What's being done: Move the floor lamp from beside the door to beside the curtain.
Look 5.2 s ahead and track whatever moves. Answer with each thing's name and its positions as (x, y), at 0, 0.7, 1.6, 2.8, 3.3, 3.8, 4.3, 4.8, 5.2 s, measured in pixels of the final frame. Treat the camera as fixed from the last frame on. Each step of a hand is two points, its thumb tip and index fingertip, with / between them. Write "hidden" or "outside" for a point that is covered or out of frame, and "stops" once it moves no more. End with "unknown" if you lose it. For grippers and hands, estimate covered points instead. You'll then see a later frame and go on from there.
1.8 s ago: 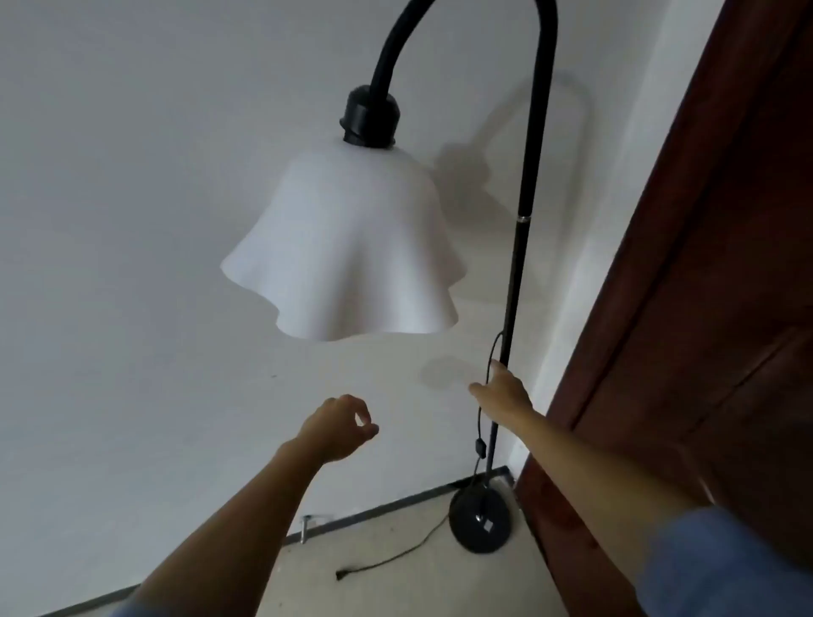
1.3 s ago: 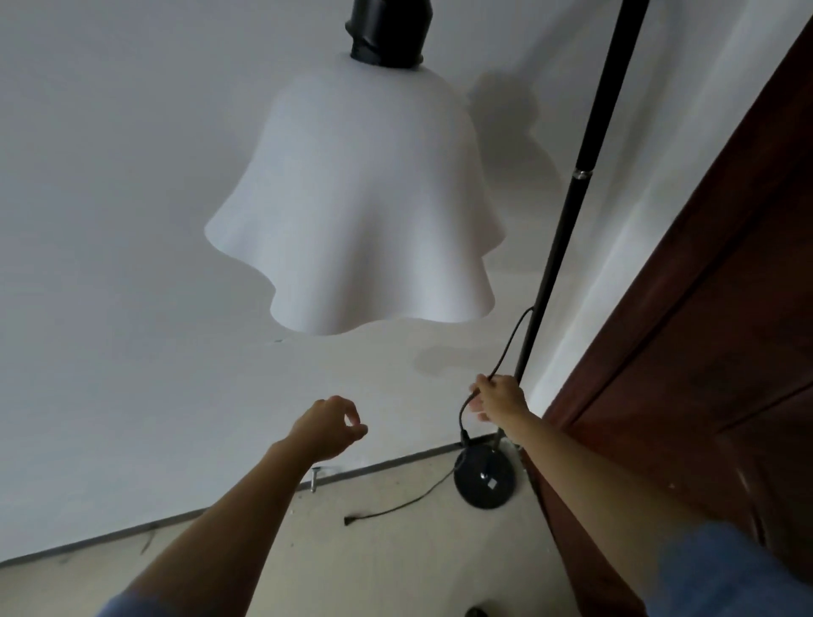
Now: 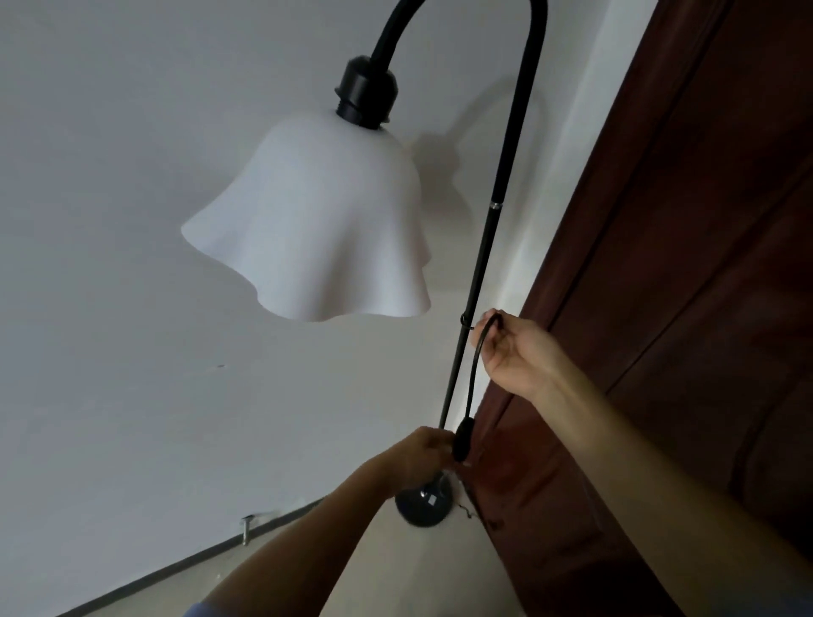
black floor lamp with white shade: (485, 248) (485, 248) (485, 248) (414, 244) outside hidden hidden hidden hidden
black power cord with inline switch: (462, 443) (396, 422) (396, 350) (401, 469) outside hidden hidden hidden hidden
left hand: (457, 461)/(473, 458) (366, 429)/(375, 446) (298, 411)/(270, 452) (310, 429)/(316, 466) outside unknown
right hand: (487, 310)/(490, 313) (469, 370)/(471, 351) (510, 366)/(503, 384) (390, 281)/(424, 300) outside/(107, 367) unknown

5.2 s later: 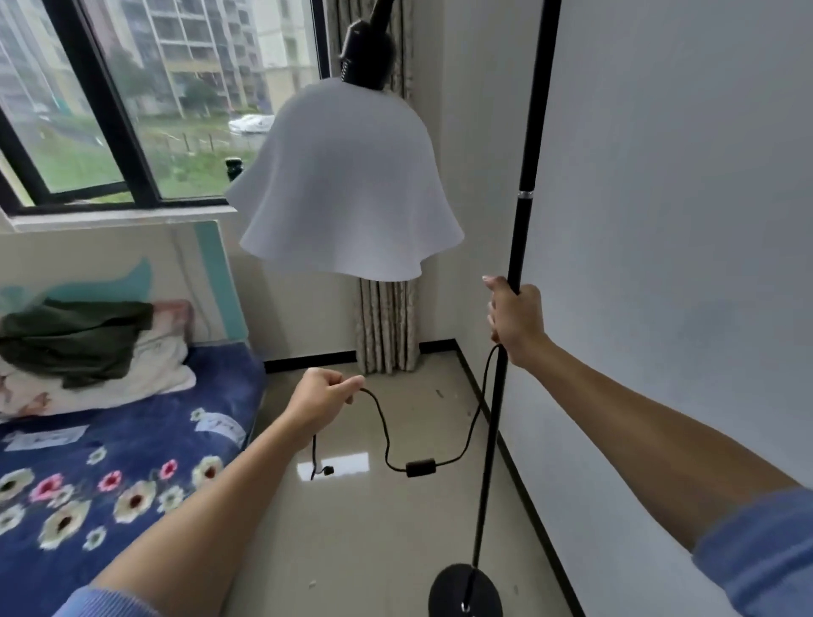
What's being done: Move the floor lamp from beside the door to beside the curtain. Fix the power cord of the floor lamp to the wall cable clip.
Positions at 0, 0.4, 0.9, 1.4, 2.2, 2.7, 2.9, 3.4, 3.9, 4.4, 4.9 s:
black floor lamp with white shade: (520, 239) (472, 190) (438, 173) (423, 165) (405, 170) (398, 181) stops
black power cord with inline switch: (387, 445) (398, 326) (388, 266) (387, 239) (392, 235) (392, 248) (398, 253) (440, 274) (455, 315) (464, 318) (459, 313)
left hand: (364, 377)/(350, 403) (376, 282)/(367, 296) (373, 243)/(367, 251) (375, 227)/(372, 231) (379, 231)/(379, 233) (385, 250)/(384, 249) (395, 260)/(395, 260) (438, 283)/(438, 284) (457, 330)/(452, 333) (470, 331)/(469, 333) (466, 322)/(466, 324)
right hand: (487, 278)/(509, 308) (454, 218)/(470, 233) (424, 190)/(434, 201) (413, 179)/(421, 187) (399, 183)/(405, 186) (420, 226)/(425, 229) (440, 253)/(444, 257) (469, 298)/(471, 305) (480, 346)/(479, 350) (475, 366)/(476, 368) (464, 355)/(475, 351)

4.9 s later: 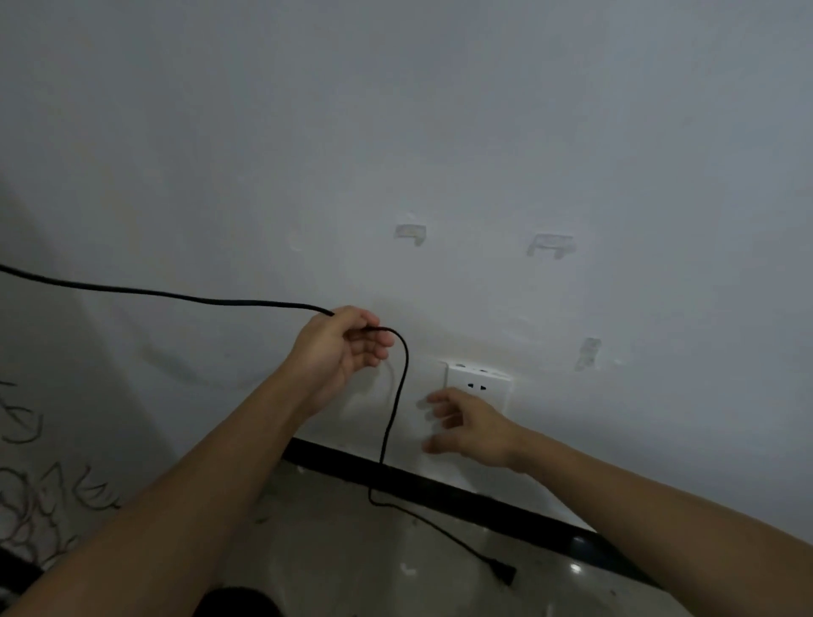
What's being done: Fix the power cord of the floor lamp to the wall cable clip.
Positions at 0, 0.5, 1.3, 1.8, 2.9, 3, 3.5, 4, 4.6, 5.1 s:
black power cord with inline switch: (311, 308) (292, 294) (335, 255) (326, 227) (418, 231) (421, 231) (428, 234) (424, 232) (488, 236) (513, 235)
left hand: (364, 323)/(376, 327) (323, 286)/(332, 287) (361, 252)/(365, 253) (355, 218)/(359, 219) (490, 278)/(485, 271) (497, 271)/(485, 269) (505, 256)/(491, 262) (504, 243)/(491, 245) (529, 430)/(539, 436) (595, 480)/(610, 466)
right hand: (420, 447)/(424, 405) (455, 369)/(455, 393) (422, 204)/(427, 212) (436, 224)/(441, 230) (555, 279)/(560, 281) (564, 252)/(575, 254) (568, 223)/(574, 230) (576, 265)/(585, 270) (597, 344)/(608, 353) (600, 362)/(602, 363)

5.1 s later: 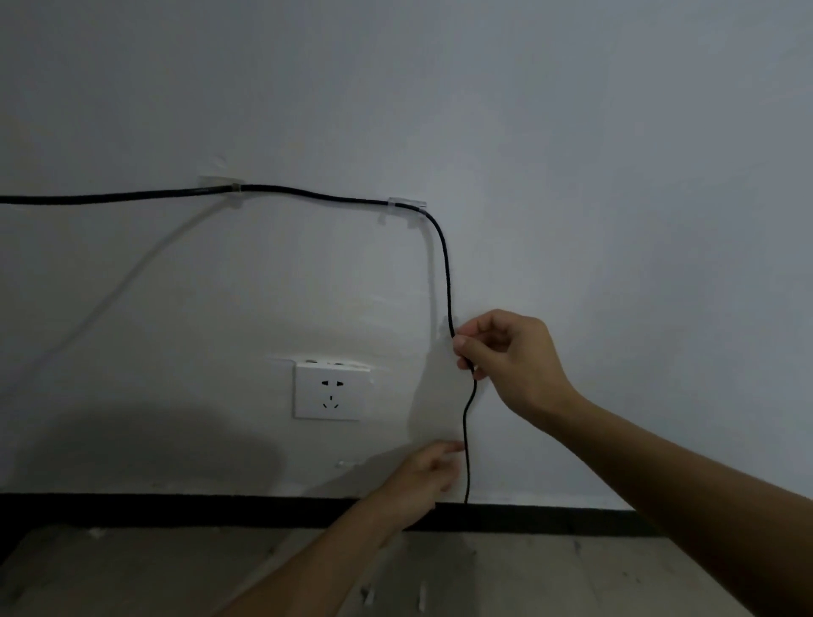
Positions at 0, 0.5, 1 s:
left hand: (458, 458)/(470, 440) (447, 461)/(454, 478) (416, 457)/(420, 473)
right hand: (457, 339)/(460, 340) (455, 326)/(461, 309) (455, 344)/(456, 348)

